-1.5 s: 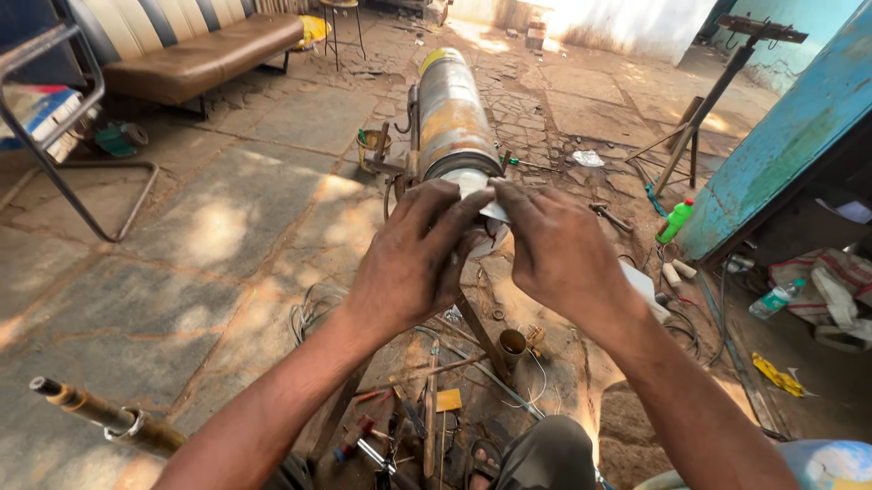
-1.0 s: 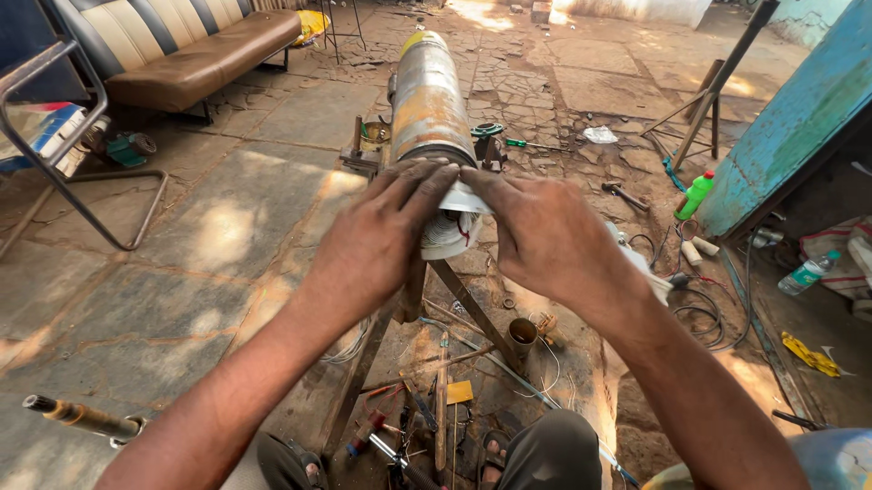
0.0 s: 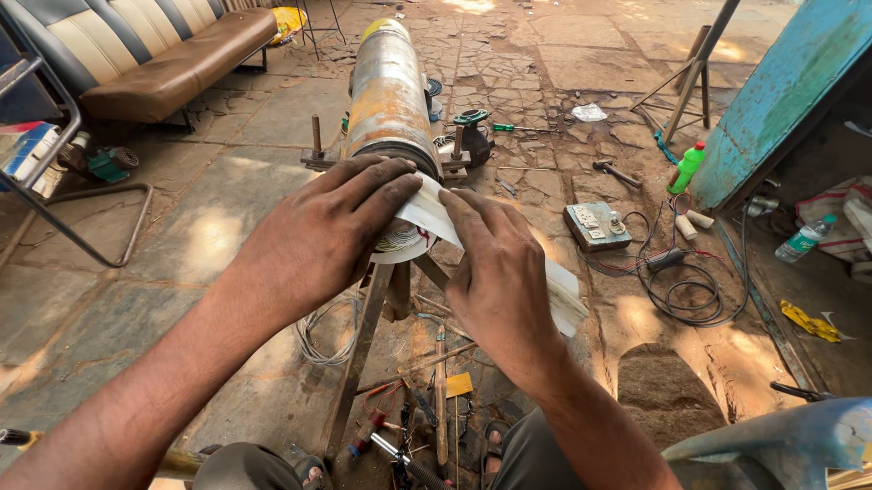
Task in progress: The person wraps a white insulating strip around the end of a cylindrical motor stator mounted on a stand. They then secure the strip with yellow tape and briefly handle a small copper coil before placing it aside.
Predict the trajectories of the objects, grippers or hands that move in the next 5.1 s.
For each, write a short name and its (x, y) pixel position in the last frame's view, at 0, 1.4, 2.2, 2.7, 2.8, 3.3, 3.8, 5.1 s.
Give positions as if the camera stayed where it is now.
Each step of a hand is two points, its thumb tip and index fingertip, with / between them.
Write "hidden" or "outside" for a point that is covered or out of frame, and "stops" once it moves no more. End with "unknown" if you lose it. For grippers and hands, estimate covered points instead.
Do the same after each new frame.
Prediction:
white insulating strip: (436, 215) (424, 224) (418, 228) (420, 212) (418, 208) (411, 190) (397, 179) (460, 176)
cylindrical steel motor stator: (390, 98) (386, 100) (383, 97) (382, 107) (380, 105) (374, 111) (358, 91) (394, 95)
left hand: (388, 243)/(408, 173) (394, 223)/(416, 180) (390, 217)/(418, 171) (390, 207)/(409, 164) (389, 206)/(405, 159) (371, 207)/(360, 155) (366, 214)/(361, 150) (387, 379)/(388, 366)
right hand: (472, 252)/(452, 193) (429, 248)/(433, 188) (437, 249)/(435, 191) (432, 232)/(429, 178) (428, 227)/(424, 179) (414, 224)/(422, 181) (417, 198)/(427, 152) (477, 155)/(483, 121)

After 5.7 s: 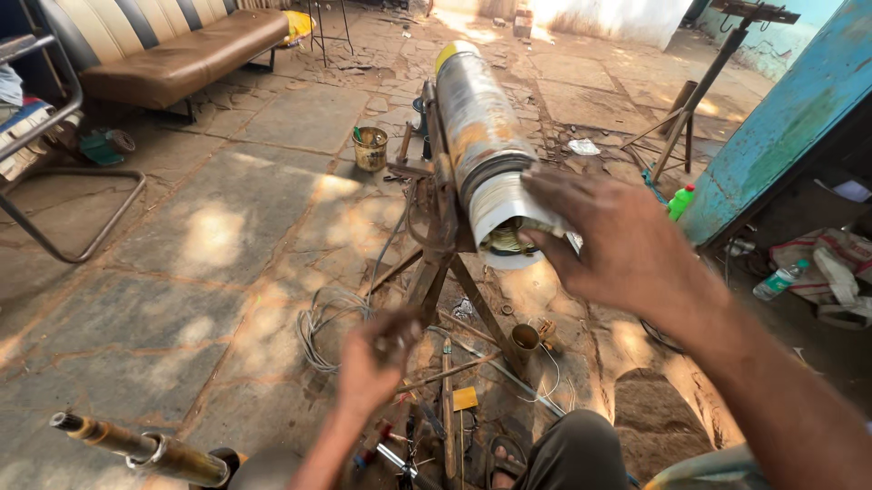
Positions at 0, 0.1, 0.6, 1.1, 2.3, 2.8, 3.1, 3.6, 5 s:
white insulating strip: (510, 207) (506, 205) (522, 216) (512, 234) (511, 249) (505, 227) (504, 207) stops
cylindrical steel motor stator: (480, 120) (481, 115) (510, 111) (509, 109) (508, 120) (501, 125) (502, 122) (496, 124) (484, 116)
left hand: (413, 333)/(418, 315) (422, 275)/(424, 251) (506, 228)/(517, 184) (498, 234)/(514, 183) (482, 243)/(505, 197) (460, 227)/(491, 189) (449, 236)/(490, 185) (466, 259)/(478, 193) (426, 272)/(426, 242)
right hand: (531, 234)/(529, 170) (539, 236)/(533, 180) (529, 239)/(534, 197) (520, 257)/(532, 197) (520, 256)/(539, 205) (522, 252)/(541, 194) (520, 236)/(533, 192) (509, 220)/(553, 171) (549, 214)/(521, 163)

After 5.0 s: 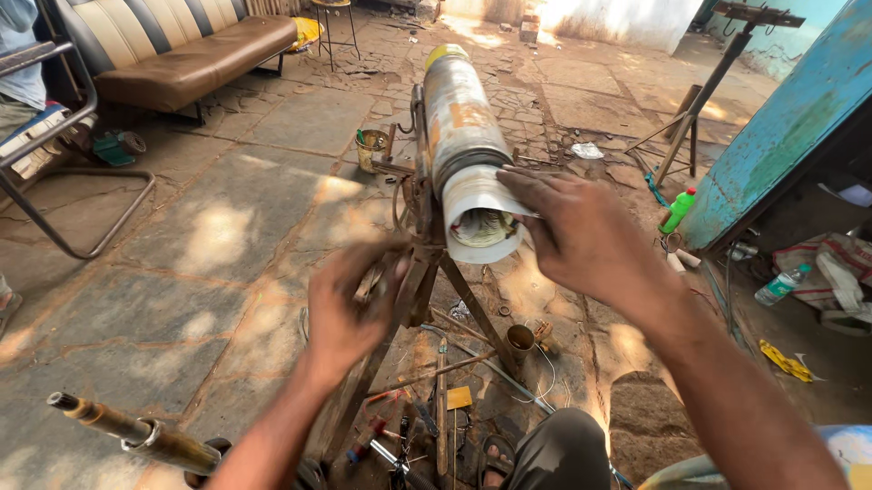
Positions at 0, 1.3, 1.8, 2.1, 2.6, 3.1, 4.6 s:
white insulating strip: (481, 201) (484, 226) (488, 227) (485, 223) (452, 176) (483, 197) (481, 220)
cylindrical steel motor stator: (462, 116) (489, 118) (489, 118) (484, 116) (467, 121) (463, 108) (485, 111)
left hand: (407, 266)/(407, 237) (455, 229)/(485, 182) (461, 227)/(489, 193) (442, 213)/(480, 196) (504, 209)/(503, 185) (454, 219)/(468, 173) (448, 231)/(490, 181)
right hand: (525, 211)/(497, 161) (480, 240)/(509, 206) (485, 221)/(504, 197) (482, 215)/(502, 191) (468, 209)/(483, 189) (497, 218)/(499, 173) (480, 228)/(497, 185)

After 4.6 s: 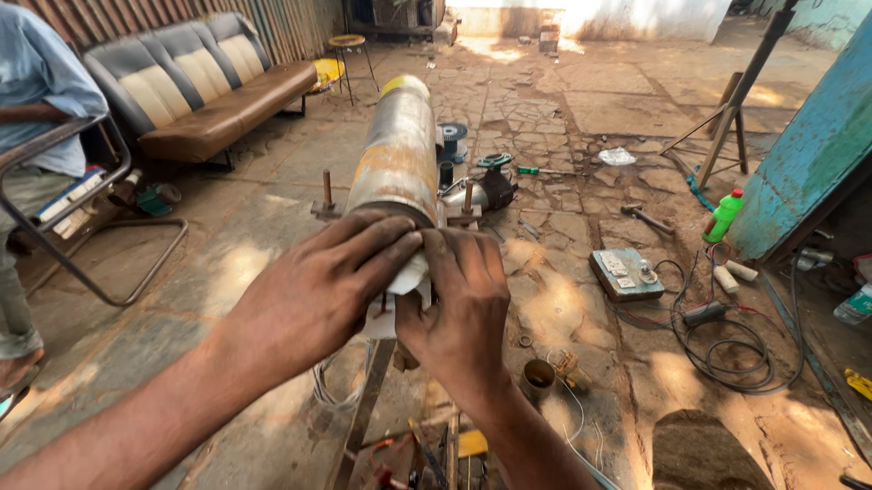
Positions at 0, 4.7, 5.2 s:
right hand: (415, 281)/(426, 232) outside outside

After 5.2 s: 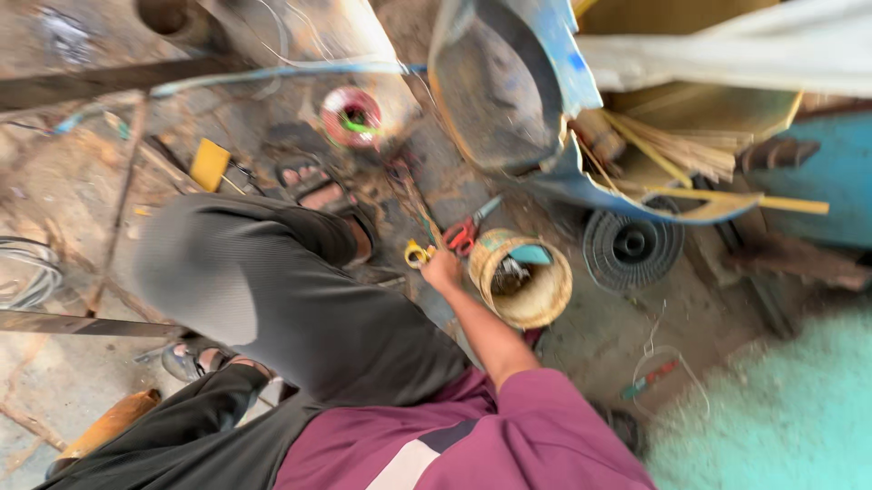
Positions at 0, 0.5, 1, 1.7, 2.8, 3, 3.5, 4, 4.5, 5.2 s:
yellow tape roll: (416, 255) (308, 206) hidden hidden hidden hidden hidden hidden hidden hidden
right hand: (412, 260)/(431, 255) (335, 195)/(343, 183) unknown

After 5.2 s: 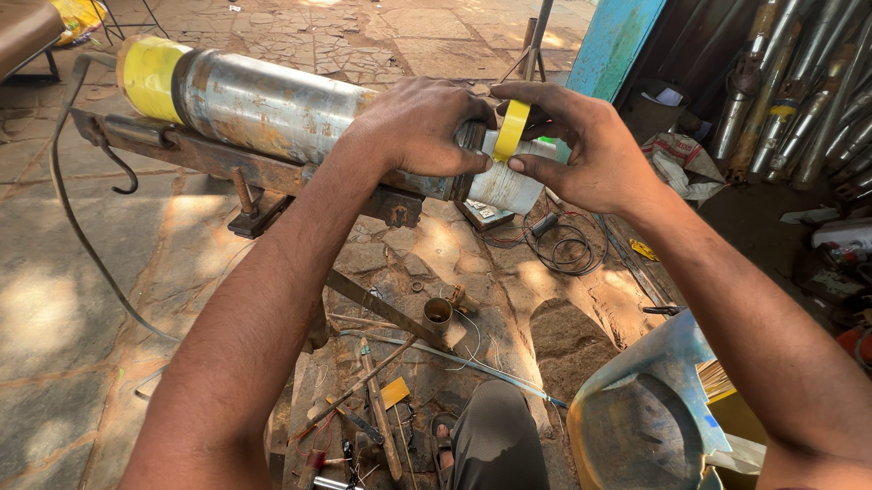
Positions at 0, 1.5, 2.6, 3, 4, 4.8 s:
yellow tape roll: (512, 129) (513, 122) (473, 216) (513, 126) (468, 250) (468, 249)
left hand: (480, 171)/(484, 121) (486, 167)/(482, 113) (498, 165)/(479, 126) (486, 138)/(466, 131) (471, 112)/(435, 135) (474, 120)/(434, 135)
right hand: (510, 167)/(496, 92) (517, 108)/(501, 81) (448, 234)/(459, 214) (509, 169)/(519, 107) (495, 275)/(497, 258) (488, 254)/(471, 237)

